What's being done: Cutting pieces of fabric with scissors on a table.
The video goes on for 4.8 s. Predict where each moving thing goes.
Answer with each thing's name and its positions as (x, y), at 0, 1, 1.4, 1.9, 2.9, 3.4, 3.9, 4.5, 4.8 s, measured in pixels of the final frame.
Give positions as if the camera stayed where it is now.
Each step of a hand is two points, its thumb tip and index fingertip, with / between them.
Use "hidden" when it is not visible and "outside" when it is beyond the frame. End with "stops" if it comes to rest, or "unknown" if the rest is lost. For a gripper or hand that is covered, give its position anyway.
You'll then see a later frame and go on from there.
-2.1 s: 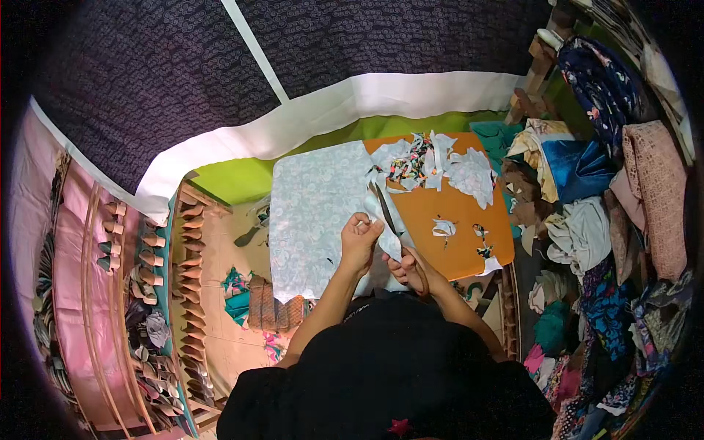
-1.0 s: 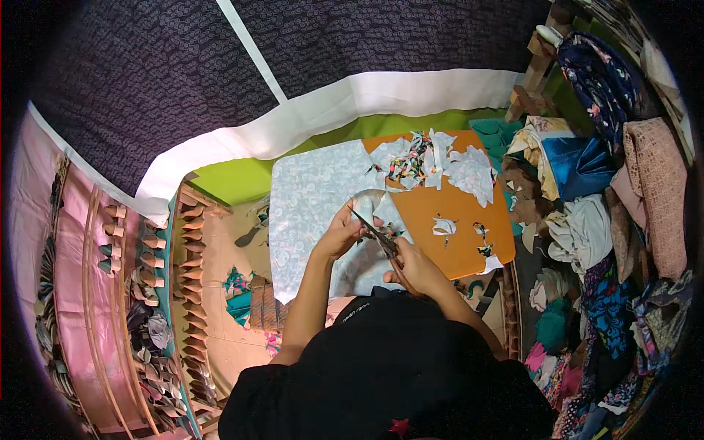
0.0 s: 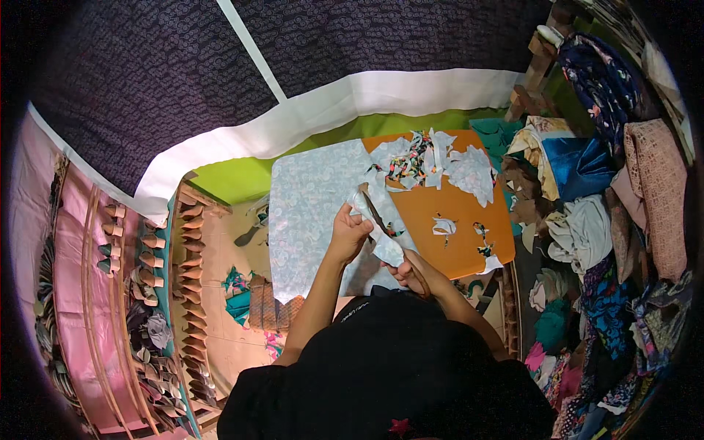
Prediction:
left hand: (372, 221)/(365, 200) (376, 233)/(371, 202) (372, 229)/(361, 195) (370, 222)/(362, 196) (372, 226)/(372, 204) (375, 233)/(373, 203) (375, 231)/(369, 208) (369, 217)/(379, 214) (365, 213)/(378, 208)
right hand: (393, 272)/(383, 258) (398, 262)/(388, 256) (397, 264)/(386, 256) (400, 262)/(387, 248) (390, 267)/(380, 263) (389, 265)/(381, 263) (385, 266)/(391, 252) (396, 258)/(381, 255) (409, 260)/(380, 262)

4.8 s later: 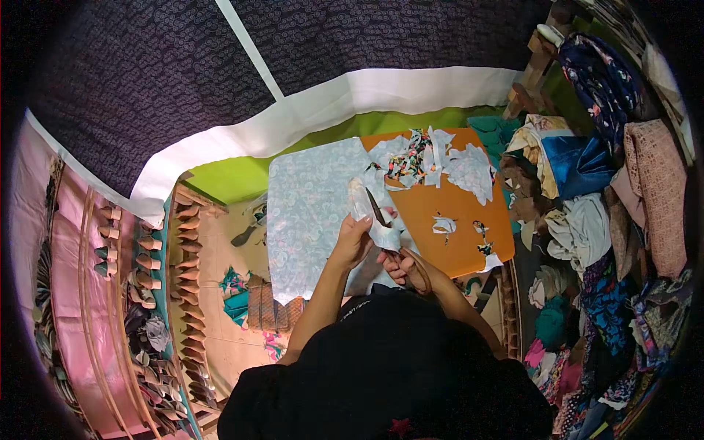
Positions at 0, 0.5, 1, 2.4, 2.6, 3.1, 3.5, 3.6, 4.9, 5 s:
small pale fabric piece: (366, 211) (366, 210) (371, 219) (373, 221) (373, 222) (368, 222) (370, 220) (369, 221) (372, 231) (370, 231)
left hand: (367, 214)/(380, 208) (366, 218)/(376, 207) (372, 221)/(378, 220) (380, 231)/(384, 225) (378, 233)/(383, 228) (378, 228)/(380, 223) (376, 228)/(378, 218) (377, 229)/(380, 221) (381, 242)/(381, 235) (380, 241)/(380, 234)
right hand: (413, 261)/(382, 263) (413, 258)/(381, 266) (403, 268)/(389, 265) (413, 260)/(379, 260) (424, 264)/(377, 262) (394, 272)/(390, 257) (408, 267)/(379, 262) (405, 265)/(380, 261) (397, 270)/(384, 266) (396, 272)/(386, 267)

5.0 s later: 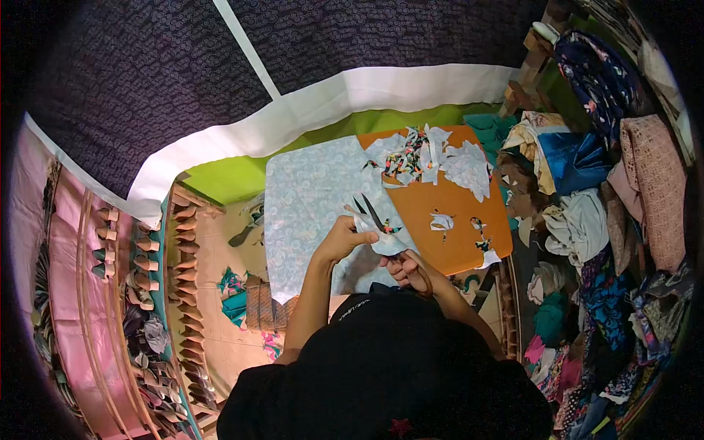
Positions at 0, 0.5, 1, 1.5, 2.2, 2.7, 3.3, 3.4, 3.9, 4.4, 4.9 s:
small pale fabric piece: (368, 228) (372, 221) (369, 213) (368, 210) (365, 214) (369, 216) (371, 214) (372, 214) (370, 220) (368, 224) (365, 217)
left hand: (378, 238)/(378, 231) (371, 220)/(372, 215) (369, 212)/(371, 205) (373, 220)/(380, 215) (371, 220)/(376, 224) (376, 223)/(379, 226) (380, 226)/(382, 220) (378, 223)/(379, 213) (376, 225)/(376, 215) (372, 231)/(373, 222) (369, 219)/(369, 216)
right hand: (394, 268)/(384, 264) (395, 257)/(384, 261) (405, 258)/(383, 261) (413, 258)/(382, 261) (393, 260)/(385, 263) (395, 261)/(385, 260) (416, 259)/(380, 257) (415, 259)/(379, 256) (404, 256)/(383, 259) (396, 258)/(393, 260) (395, 261)/(393, 262)

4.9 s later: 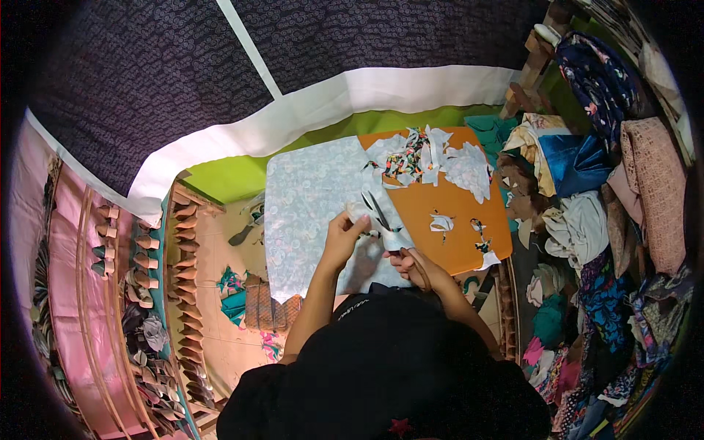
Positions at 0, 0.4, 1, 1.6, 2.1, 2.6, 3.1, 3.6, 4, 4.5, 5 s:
small pale fabric piece: (364, 217) (363, 218) (366, 219) (367, 219) (369, 229) (367, 220) (366, 224) (368, 225) (368, 227) (371, 230) (373, 230)
left hand: (368, 219)/(369, 216) (368, 219)/(368, 222) (371, 222)/(369, 225) (373, 222)/(373, 224) (370, 221)/(370, 199) (372, 223)/(375, 220) (371, 228)/(372, 225) (375, 229)/(375, 226) (376, 231)/(376, 227) (378, 236)/(378, 233) (380, 238)/(381, 234)
right hand: (394, 261)/(392, 262) (395, 263)/(387, 259) (394, 263)/(386, 262) (397, 256)/(388, 262) (420, 254)/(383, 269) (398, 258)/(390, 263) (396, 256)/(389, 267) (415, 254)/(386, 264) (395, 257)/(390, 266) (398, 254)/(386, 267) (404, 254)/(385, 265)

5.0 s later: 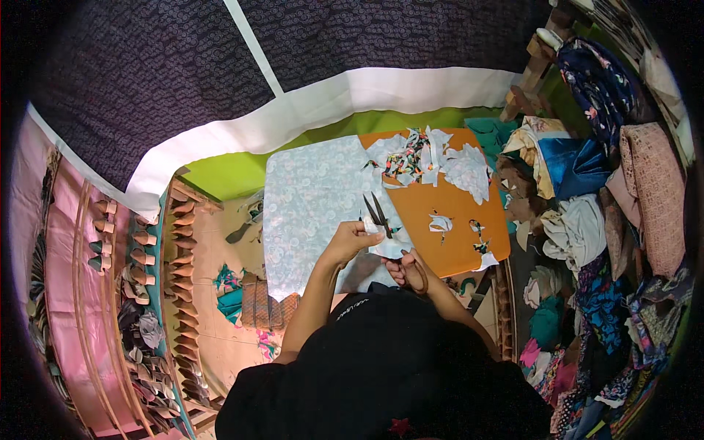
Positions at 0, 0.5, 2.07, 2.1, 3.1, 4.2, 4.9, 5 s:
large dark tailor's scissors: (392, 239) (403, 235) (411, 232) (414, 232) (383, 243) (371, 246) (375, 243) (377, 242)
small pale fabric piece: (374, 229) (388, 224) (346, 207) (346, 207) (355, 212) (348, 220) stops
left hand: (381, 237)/(382, 233) (391, 225)/(391, 219) (345, 203)/(346, 204) (343, 202)/(344, 205) (359, 213)/(353, 214) (354, 224)/(345, 220) (359, 225)/(353, 219) (359, 222)/(356, 219)
right hand: (405, 253)/(384, 264) (430, 253)/(385, 253) (411, 239)/(403, 249) (411, 240)/(408, 249) (396, 251)/(384, 269) (369, 268)/(369, 265) (377, 261)/(376, 263) (380, 254)/(377, 262)

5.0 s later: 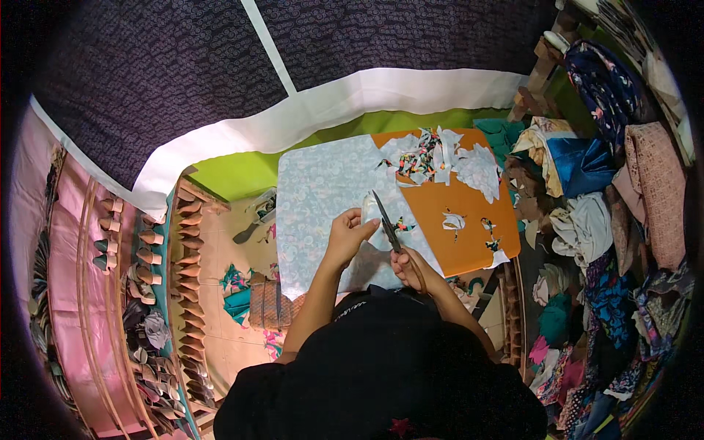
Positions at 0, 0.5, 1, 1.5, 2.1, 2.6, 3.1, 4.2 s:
small pale fabric piece: (371, 216) (378, 208) (381, 212) (384, 221) (387, 221) (383, 220) (380, 224) (384, 226)
left hand: (377, 219)/(373, 216) (382, 209)/(382, 215) (386, 208)/(384, 217) (387, 214)/(381, 226) (389, 211)/(386, 225) (386, 210)/(384, 222) (386, 216)/(379, 228) (390, 219)/(386, 233)
right hand: (398, 250)/(394, 259) (405, 242)/(398, 254) (412, 238)/(407, 249) (409, 252)/(411, 253) (418, 241)/(409, 253) (412, 242)/(408, 251) (413, 246)/(412, 254) (420, 242)/(411, 260)

